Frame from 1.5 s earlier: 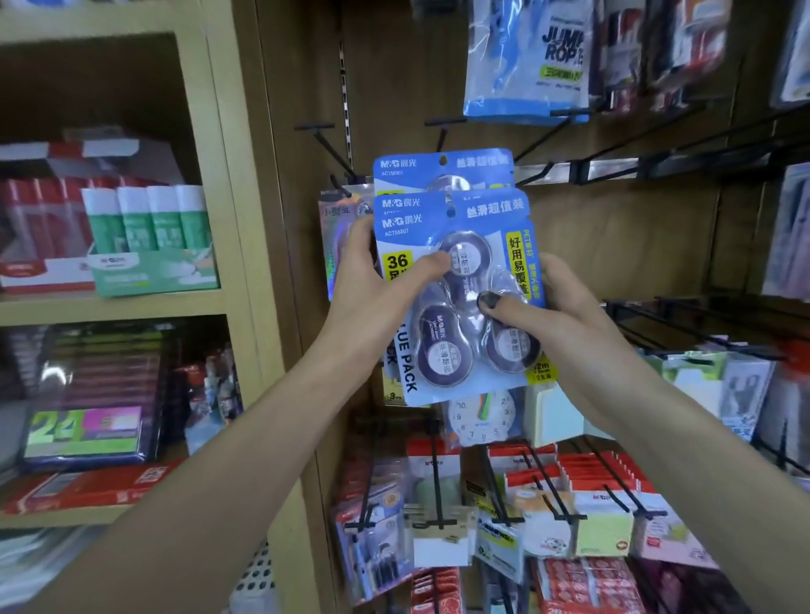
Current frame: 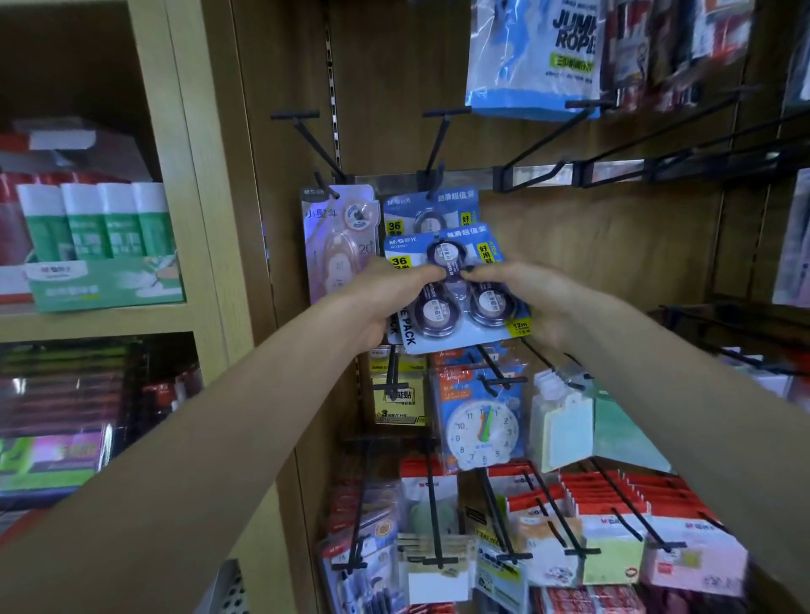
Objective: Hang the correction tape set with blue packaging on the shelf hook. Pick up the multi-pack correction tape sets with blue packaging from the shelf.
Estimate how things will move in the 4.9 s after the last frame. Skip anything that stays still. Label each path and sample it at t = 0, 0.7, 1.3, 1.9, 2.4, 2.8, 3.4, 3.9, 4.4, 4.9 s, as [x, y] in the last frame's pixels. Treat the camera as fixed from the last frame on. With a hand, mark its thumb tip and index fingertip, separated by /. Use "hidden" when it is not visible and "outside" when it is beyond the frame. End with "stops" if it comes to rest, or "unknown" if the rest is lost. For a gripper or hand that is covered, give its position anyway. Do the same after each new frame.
blue correction tape value packs: [448, 281] [458, 303] [453, 292] [437, 262] [455, 283] [445, 253] [442, 256] [433, 250] [437, 251] hidden
left hand: [442, 265]/[413, 264] [434, 302]/[395, 247] [422, 275]/[399, 240] [429, 258]/[395, 251] [438, 291]/[406, 268] [426, 282]/[391, 249] [425, 266]/[390, 242] [433, 281]/[393, 247] [392, 326]/[391, 304] outside
right hand: [460, 279]/[452, 275] [486, 313]/[486, 253] [474, 290]/[475, 249] [436, 261]/[443, 246] [466, 279]/[467, 255] [466, 257]/[474, 217] [455, 250]/[465, 232] [440, 245]/[453, 238] [451, 284]/[475, 251] outside/[292, 603]

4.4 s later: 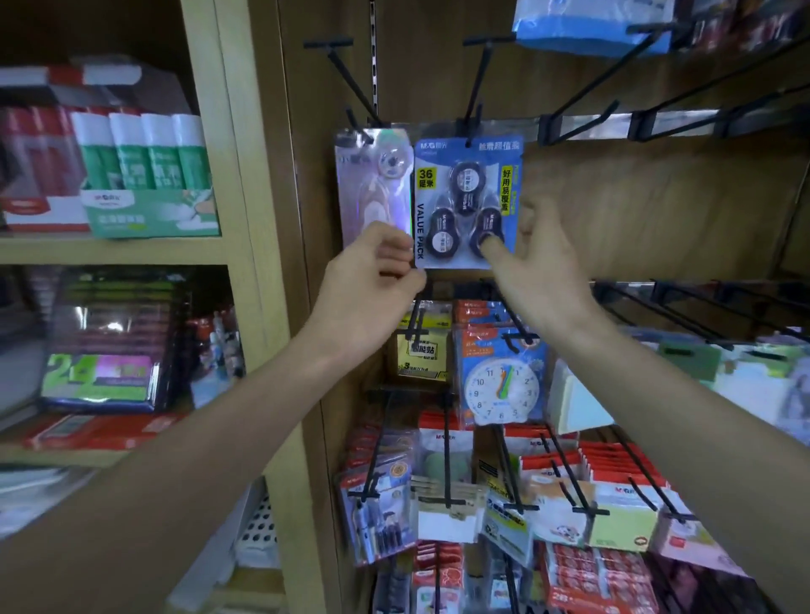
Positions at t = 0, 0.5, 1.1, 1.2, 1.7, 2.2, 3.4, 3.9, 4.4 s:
left hand: [415, 276]/[415, 253] [254, 555]/[254, 555] outside outside outside outside outside outside outside
right hand: [479, 237]/[508, 205] [306, 556]/[307, 520] outside outside outside outside outside outside outside

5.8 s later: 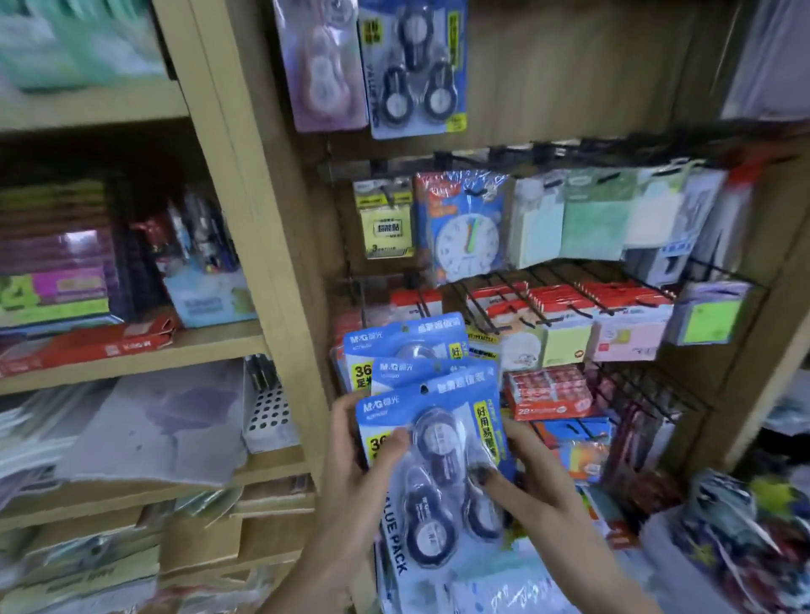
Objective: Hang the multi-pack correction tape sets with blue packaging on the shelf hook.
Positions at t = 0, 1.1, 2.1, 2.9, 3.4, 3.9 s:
blue correction tape value pack: [405, 344] outside outside outside hidden hidden
blue correction tape value packs: [438, 475] [441, 150] [438, 129] [450, 124] [447, 122] [450, 109]
blue correction tape value packs: outside outside [398, 156] outside hidden hidden
left hand: [408, 428]/[383, 397] [430, 27]/outside [411, 23]/[393, 26] [408, 66]/[415, 55] [409, 81]/[408, 22] [399, 61]/[402, 20]
right hand: [474, 468]/[474, 416] [517, 91]/[519, 12] [473, 59]/[466, 40] [481, 66]/[473, 80] [499, 77]/[488, 59] [498, 50]/[485, 51]

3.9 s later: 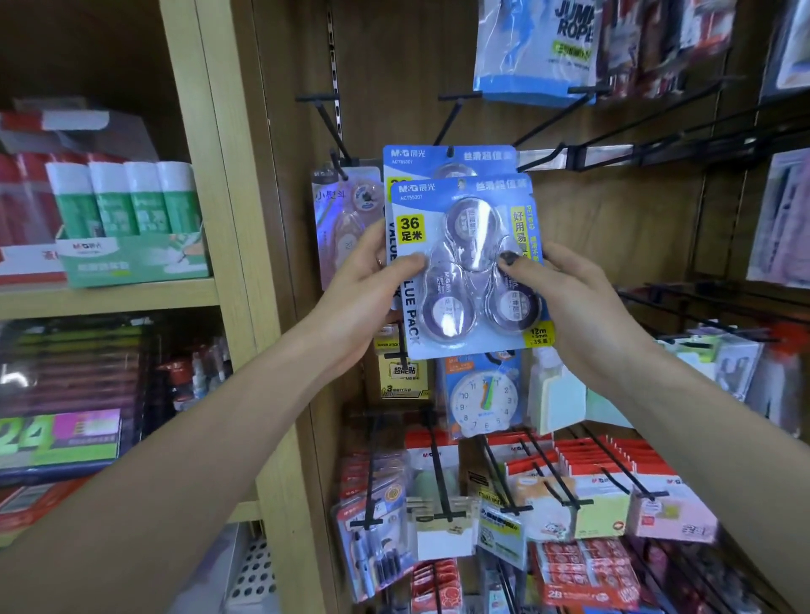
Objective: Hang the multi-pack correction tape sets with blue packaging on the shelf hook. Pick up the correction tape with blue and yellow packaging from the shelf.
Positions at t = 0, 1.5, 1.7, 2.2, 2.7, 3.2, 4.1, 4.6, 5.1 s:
blue correction tape value packs: [468, 263] [458, 225] [457, 227] [444, 230] [440, 238] stops
blue correction tape value packs: [442, 6] [442, 6] [442, 6] [442, 6] [442, 6] [442, 6] [442, 6] outside outside
left hand: [414, 262]/[419, 227] [403, 238]/[408, 242] [399, 239]/[406, 242] [396, 239]/[399, 243] [408, 277]/[385, 249] [364, 512]/[367, 500] outside outside outside
right hand: [505, 261]/[495, 254] [488, 229]/[491, 204] [484, 227]/[488, 207] [461, 225]/[470, 217] [477, 239]/[509, 225] [460, 479]/[469, 462] outside outside outside

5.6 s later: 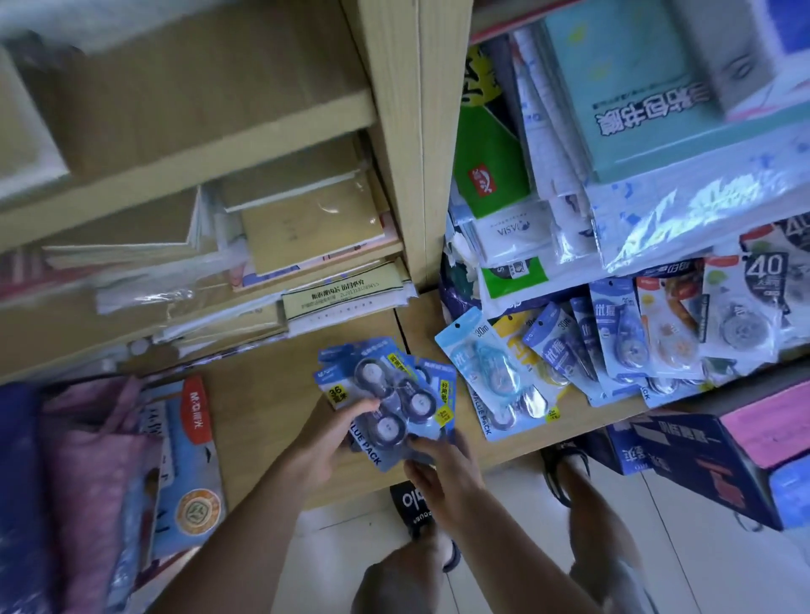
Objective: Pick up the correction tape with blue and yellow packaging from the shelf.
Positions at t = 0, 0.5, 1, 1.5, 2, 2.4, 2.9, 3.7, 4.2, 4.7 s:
blue correction tape value packs: [387, 403] [357, 408] hidden hidden hidden hidden hidden hidden hidden hidden
left hand: [384, 403]/[380, 390] [366, 449]/[347, 384] unknown
right hand: [405, 445]/[418, 429] [429, 467]/[438, 417] unknown

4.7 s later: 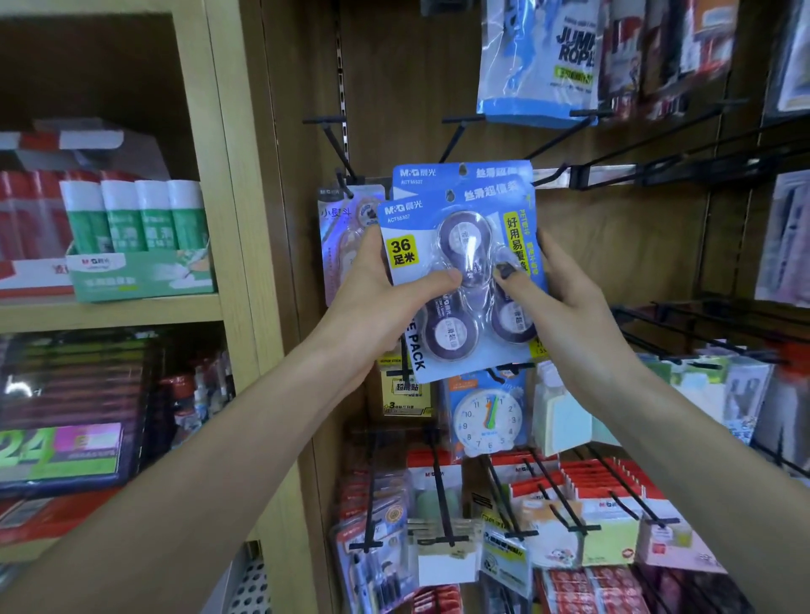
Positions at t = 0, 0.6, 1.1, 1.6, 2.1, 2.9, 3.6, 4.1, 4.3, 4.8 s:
blue correction tape value packs: [463, 279] [455, 271] [452, 263] [454, 272] [462, 248] [460, 247] [449, 248] [446, 251] [446, 251] hidden
left hand: [456, 276]/[425, 232] [444, 263]/[424, 225] [442, 252]/[425, 228] [453, 255]/[420, 220] [451, 245]/[424, 208] [448, 232]/[410, 198] [438, 242]/[398, 204] [392, 310]/[361, 258] [357, 404]/[349, 383] outside
right hand: [501, 267]/[502, 221] [492, 253]/[488, 222] [475, 250]/[466, 236] [481, 253]/[472, 231] [501, 238]/[496, 200] [486, 233]/[492, 217] [472, 245]/[467, 228] [495, 287]/[527, 238] [470, 404]/[479, 367] outside

